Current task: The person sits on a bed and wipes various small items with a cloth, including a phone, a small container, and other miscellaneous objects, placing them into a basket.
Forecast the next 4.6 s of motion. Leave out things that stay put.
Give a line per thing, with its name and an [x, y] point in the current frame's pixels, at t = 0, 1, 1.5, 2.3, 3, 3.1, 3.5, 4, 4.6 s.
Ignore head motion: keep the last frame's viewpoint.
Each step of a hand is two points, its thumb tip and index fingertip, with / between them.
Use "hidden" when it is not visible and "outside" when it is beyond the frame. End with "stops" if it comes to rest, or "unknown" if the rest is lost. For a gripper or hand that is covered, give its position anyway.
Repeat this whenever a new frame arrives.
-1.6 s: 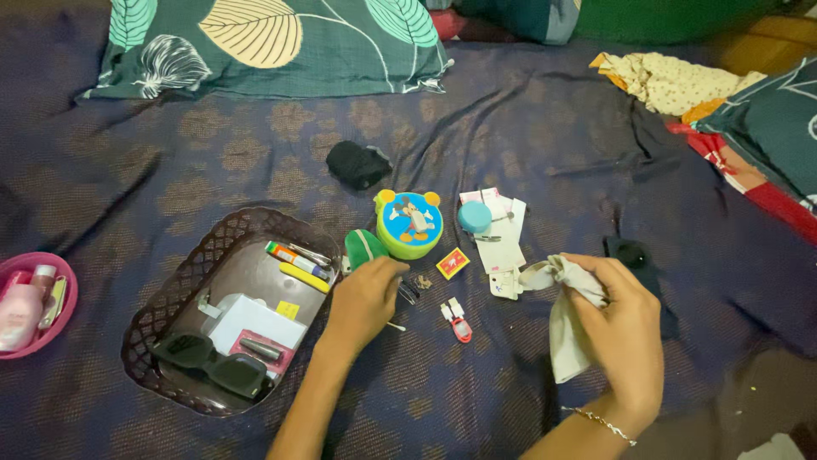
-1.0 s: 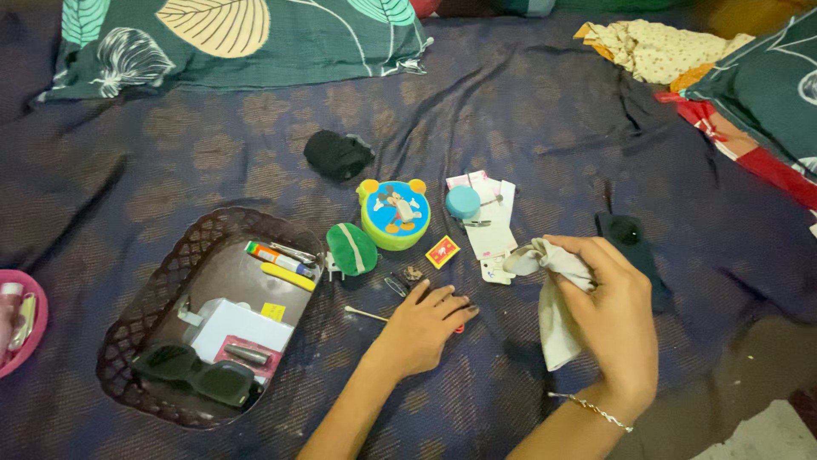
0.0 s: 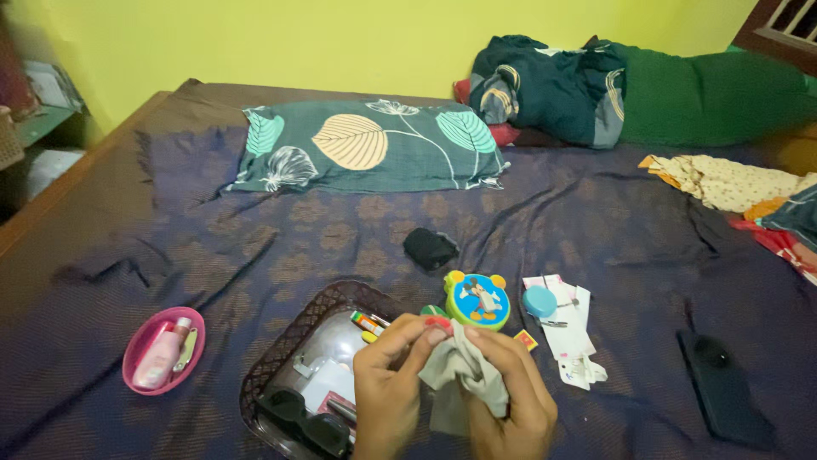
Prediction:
pale grey cloth: [462, 372] [487, 375] [497, 384] [536, 375] [564, 373] [545, 388] [499, 411] [490, 408] [503, 372]
red and white retractable USB cable: [438, 326] [465, 337] [488, 347] [491, 353] [499, 366] [491, 377] [485, 377] [483, 374] [424, 366]
left hand: [436, 335]/[446, 329] [448, 347]/[440, 339] [471, 366]/[474, 342] [469, 368]/[469, 346] [472, 384]/[470, 362] [467, 382]/[465, 360] [461, 377]/[466, 358] [458, 375]/[463, 356] [458, 355]/[458, 336]
right hand: [469, 372]/[475, 335] [494, 366]/[494, 325] [508, 366]/[514, 338] [533, 371]/[550, 343] [561, 360]/[575, 331] [548, 366]/[551, 333] [514, 394]/[491, 354] [498, 381]/[477, 349] [513, 370]/[514, 332]

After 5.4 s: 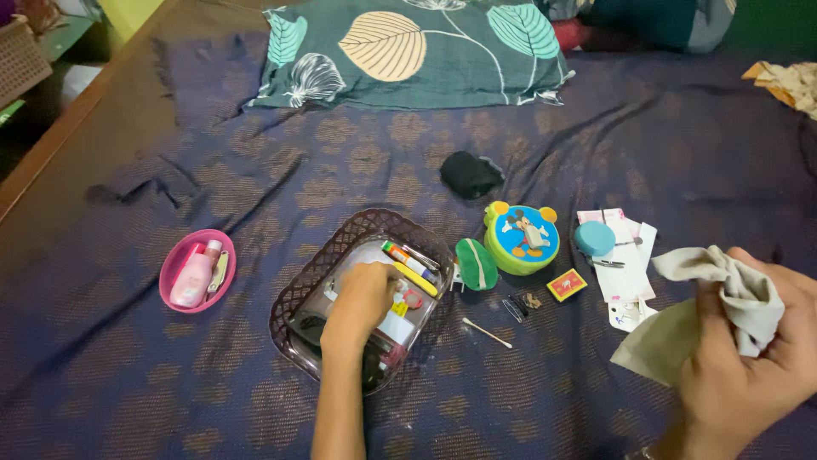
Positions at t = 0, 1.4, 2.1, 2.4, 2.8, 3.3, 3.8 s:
pale grey cloth: [702, 307] outside [771, 350] [735, 363] [676, 342] [568, 289] [552, 362]
red and yellow matchbox: [566, 285] [566, 285] [566, 285] [566, 285] [566, 285] [548, 288] [518, 325]
left hand: [393, 285]/[399, 279] [512, 312]/[527, 295] [527, 324]/[535, 306] [520, 318]/[521, 307] [529, 311]/[523, 307] [528, 297]/[520, 294] [503, 359]/[518, 278]
right hand: [700, 280]/[728, 270] outside [763, 328]/[782, 292] [732, 335]/[742, 316] [647, 323]/[657, 296] [546, 297]/[575, 287] [546, 332]/[536, 307]

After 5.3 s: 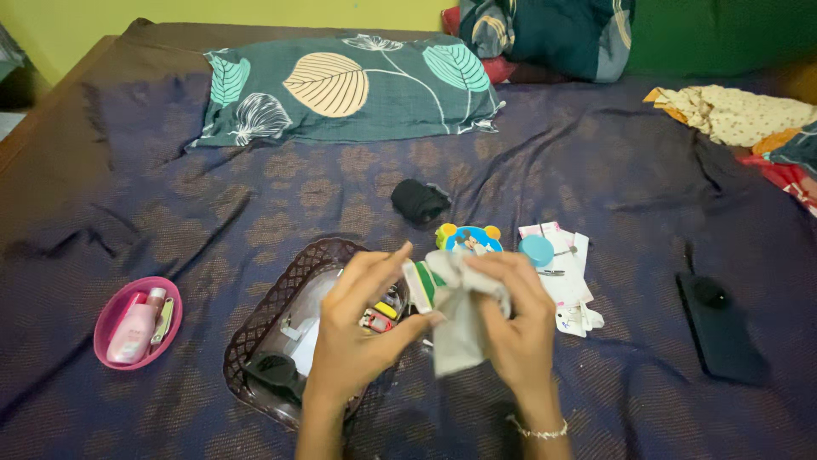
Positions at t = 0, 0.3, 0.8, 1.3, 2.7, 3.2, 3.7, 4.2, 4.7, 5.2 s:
pale grey cloth: [461, 307] [422, 368] [516, 321] [588, 308] [624, 321] [655, 322] [654, 318] [641, 317] [619, 330] [467, 375]
red and yellow matchbox: [420, 286] [426, 290] [319, 264] [309, 293] [340, 281] [329, 286] stops
white and orange bulb-holder plug: [416, 300] [416, 300] [416, 300] [416, 300] [416, 300] [416, 300] [443, 298] [453, 307] [473, 326] [431, 352]
small green zip pouch: [427, 285] [427, 285] [427, 285] [427, 285] [427, 285] [427, 285] [453, 278] [457, 282] [476, 305] [476, 305]
left hand: [431, 323]/[407, 250] [433, 327]/[422, 263] [342, 287]/[307, 237] [310, 317]/[321, 269] [332, 299]/[343, 269] [410, 298]/[419, 285] [433, 320]/[450, 268] [456, 311]/[453, 281] [480, 344]/[461, 295] [442, 391]/[423, 351]
right hand: [487, 295]/[473, 262] [443, 302]/[422, 269] [549, 277]/[527, 260] [633, 277]/[622, 262] [677, 287]/[666, 266] [713, 294]/[719, 268] [709, 289]/[715, 267] [698, 288]/[697, 270] [679, 292]/[661, 266] [463, 387]/[472, 340]

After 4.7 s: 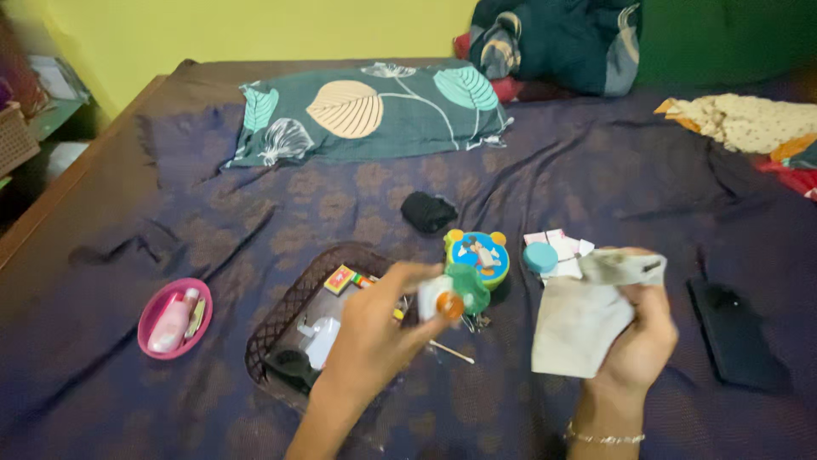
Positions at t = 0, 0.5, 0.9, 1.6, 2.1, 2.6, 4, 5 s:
pale grey cloth: [585, 313] [435, 345] [464, 353] [460, 347] [444, 335] [459, 347] [430, 372] [474, 368]
white and orange bulb-holder plug: [439, 300] [398, 309] [413, 332] [431, 344] [426, 337] [403, 325] [374, 327] [396, 329]
left hand: [451, 320]/[434, 276] [405, 350]/[384, 310] [428, 371]/[398, 298] [410, 332]/[436, 323] [389, 353]/[408, 326] [403, 365]/[386, 314] [339, 328]/[379, 298] [396, 362]/[380, 304]
right hand: [638, 276]/[621, 253] [433, 356]/[439, 314] [461, 340]/[463, 304] [445, 354]/[469, 330] [449, 354]/[483, 320] [483, 356]/[492, 309] [444, 382]/[456, 361] [471, 358]/[480, 334]

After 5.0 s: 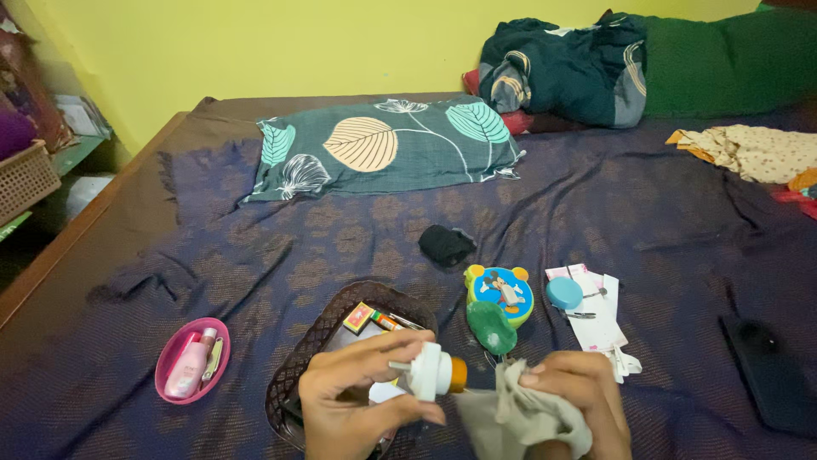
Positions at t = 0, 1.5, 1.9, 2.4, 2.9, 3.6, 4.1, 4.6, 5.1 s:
pale grey cloth: [521, 415] [467, 416] [477, 417] [493, 398] [498, 413] [494, 415] [491, 410] [484, 411] [505, 388]
white and orange bulb-holder plug: [434, 372] [429, 375] [448, 373] [442, 357] [454, 372] [454, 360] [447, 382] [448, 376] [439, 371]
left hand: [438, 410]/[418, 347] [425, 393]/[411, 388] [441, 405]/[441, 377] [444, 391]/[426, 329] [444, 404]/[442, 339] [447, 385]/[428, 348] [434, 402]/[451, 341] [446, 406]/[444, 352] [420, 379]/[442, 332]
right hand: [516, 404]/[524, 377] [458, 420]/[456, 394] [464, 427]/[465, 392] [490, 380]/[497, 355] [497, 394]/[497, 364] [489, 393]/[502, 369] [481, 418]/[498, 388] [474, 412]/[483, 388] [514, 373]/[515, 349]

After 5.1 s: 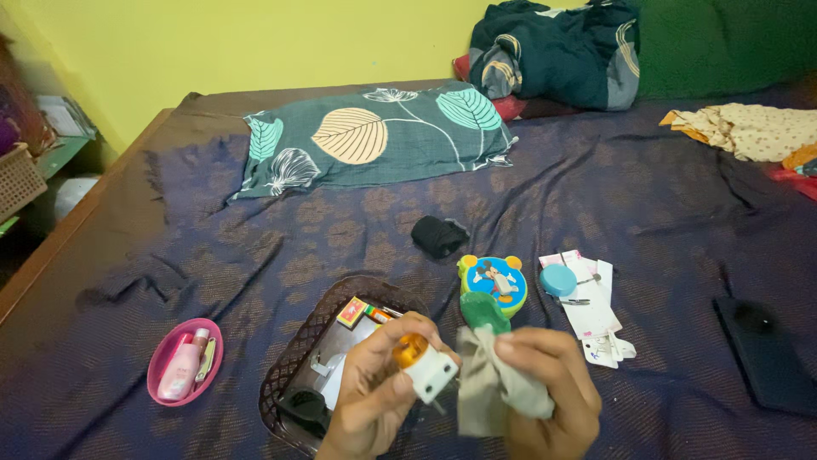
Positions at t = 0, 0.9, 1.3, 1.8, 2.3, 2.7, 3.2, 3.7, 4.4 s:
pale grey cloth: [493, 381] [478, 394] [465, 398] [459, 416] [476, 416] [496, 399] [455, 399] [472, 427] [604, 335]
white and orange bulb-holder plug: [425, 367] [423, 360] [362, 347] [420, 378] [428, 375] [310, 320] [411, 347] [431, 373] [288, 312]
left hand: [405, 376]/[428, 326] [402, 376]/[417, 328] [354, 362]/[360, 316] [415, 393]/[411, 355] [417, 404]/[416, 350] [285, 334]/[302, 292] [392, 361]/[404, 318] [411, 387]/[423, 342] [303, 319]/[291, 303]
right hand: [502, 366]/[502, 341] [476, 396]/[468, 363] [465, 391]/[457, 356] [457, 386]/[437, 375] [479, 404]/[457, 373] [500, 378]/[485, 351] [455, 401]/[469, 378] [469, 421]/[489, 389] [609, 283]/[617, 280]

